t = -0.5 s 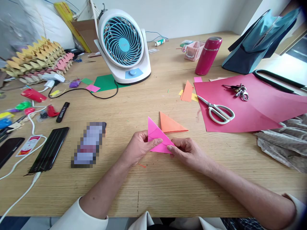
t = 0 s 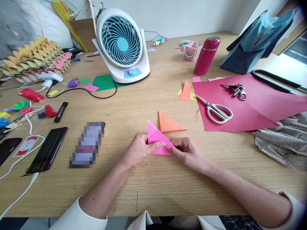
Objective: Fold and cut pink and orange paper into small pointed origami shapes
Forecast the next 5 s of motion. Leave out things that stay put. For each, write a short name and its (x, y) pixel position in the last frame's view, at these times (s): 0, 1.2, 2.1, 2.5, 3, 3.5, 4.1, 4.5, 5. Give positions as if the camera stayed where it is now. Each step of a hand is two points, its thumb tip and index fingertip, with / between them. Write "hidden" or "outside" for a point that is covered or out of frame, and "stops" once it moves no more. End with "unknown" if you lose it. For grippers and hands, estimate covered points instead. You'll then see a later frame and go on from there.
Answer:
pink folded paper triangle: (157, 139) (169, 155) (173, 152) (168, 135) (168, 141) (167, 144) (166, 150) (168, 150) (171, 148)
left hand: (166, 145)/(164, 146) (159, 135)/(164, 145) (164, 149)/(163, 151) (164, 140)/(162, 145) (164, 143)/(163, 145) (163, 142)/(164, 143) (167, 140)/(165, 144) (167, 139)/(167, 140) (170, 144)/(170, 143)
right hand: (164, 148)/(176, 156) (172, 150)/(167, 150) (176, 134)/(172, 128) (167, 141)/(170, 147) (168, 141)/(170, 144) (168, 142)/(169, 144) (171, 145)/(166, 147) (170, 143)/(165, 147) (170, 140)/(167, 142)

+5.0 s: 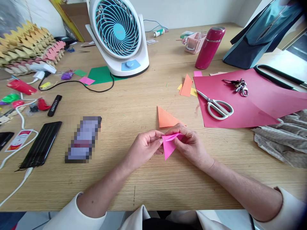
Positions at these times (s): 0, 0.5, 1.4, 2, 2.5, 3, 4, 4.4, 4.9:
pink folded paper triangle: (169, 144) (167, 145) (168, 145) (169, 138) (167, 136) (168, 139) (171, 144) (171, 146) (172, 148)
left hand: (168, 139)/(168, 139) (166, 138)/(166, 141) (168, 140)/(164, 141) (167, 143)/(170, 135) (164, 138)/(166, 135) (166, 140)/(164, 145) (167, 142)/(164, 150) stops
right hand: (169, 136)/(166, 138) (169, 139)/(165, 139) (171, 139)/(166, 139) (164, 140)/(167, 144) (169, 136)/(171, 137) (169, 136)/(173, 139) (169, 136)/(170, 135) (169, 137)/(170, 138) (168, 138)/(170, 139)

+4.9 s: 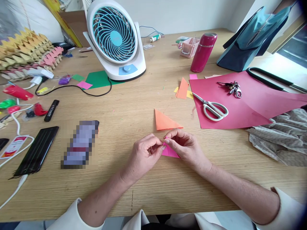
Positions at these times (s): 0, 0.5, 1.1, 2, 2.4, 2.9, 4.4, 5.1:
pink folded paper triangle: (169, 150) (169, 152) (167, 152) (159, 142) (159, 144) (164, 131) (165, 134) (166, 134)
left hand: (163, 145)/(162, 151) (164, 145)/(160, 152) (162, 144)/(157, 152) (156, 141)/(153, 147) (157, 141)/(155, 148) (159, 137)/(155, 138) (160, 140)/(160, 144) (162, 140)/(161, 145)
right hand: (164, 140)/(167, 142) (163, 143)/(167, 145) (161, 144)/(165, 145) (167, 139)/(169, 143) (166, 141)/(168, 147) (176, 137)/(172, 139) (165, 143)/(166, 146) (161, 143)/(165, 146)

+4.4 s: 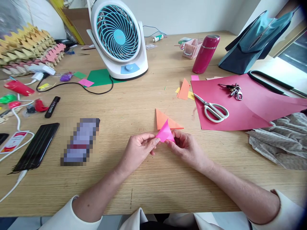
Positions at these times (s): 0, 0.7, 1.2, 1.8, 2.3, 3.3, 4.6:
pink folded paper triangle: (166, 134) (166, 134) (165, 136) (164, 136) (163, 140) (163, 143) (168, 149)
left hand: (161, 140)/(161, 143) (162, 140)/(162, 145) (163, 142)/(159, 149) (165, 144)/(161, 148) (163, 146)/(156, 150) (165, 146)/(157, 148) (162, 145)/(156, 155)
right hand: (165, 142)/(167, 145) (162, 142)/(166, 145) (163, 144)/(166, 148) (164, 145)/(168, 148) (163, 147)/(172, 150) (163, 147)/(173, 152) (162, 145)/(167, 148)

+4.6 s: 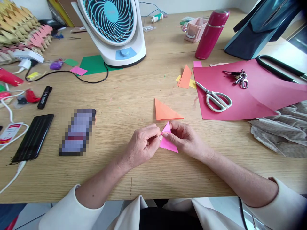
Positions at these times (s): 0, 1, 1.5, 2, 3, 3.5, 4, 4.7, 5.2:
pink folded paper triangle: (167, 139) (155, 118) (140, 116) (141, 117) (142, 114) stops
large orange folded paper triangle: (165, 112) (165, 112) (165, 112) (165, 112) (172, 131) stops
left hand: (160, 135)/(155, 145) (151, 121)/(147, 128) (134, 116)/(133, 122) (132, 117)/(131, 119) (168, 135)/(172, 136) (168, 127)/(167, 132) (169, 126)/(170, 122) (169, 124)/(166, 130) (167, 126)/(167, 123)

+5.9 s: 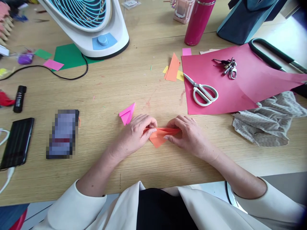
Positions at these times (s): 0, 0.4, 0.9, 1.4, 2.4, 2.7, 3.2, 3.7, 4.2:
large orange folded paper triangle: (160, 136) (160, 138) (153, 134) (153, 133) (155, 133) (151, 139) (156, 143) (158, 142) (152, 127)
left hand: (153, 128)/(154, 131) (157, 134)/(153, 134) (147, 128)/(147, 129) (146, 127)/(149, 126) (151, 134)/(153, 133) (151, 128)/(150, 136) (158, 134)/(155, 143) (157, 135)/(149, 143) (147, 122)/(146, 124)
right hand: (166, 135)/(170, 131) (164, 134)/(169, 137) (159, 127)/(161, 121) (161, 123)/(162, 125) (162, 123)/(164, 126) (161, 127)/(161, 129) (160, 128)/(161, 132) (160, 125)/(164, 130) (157, 129)/(166, 137)

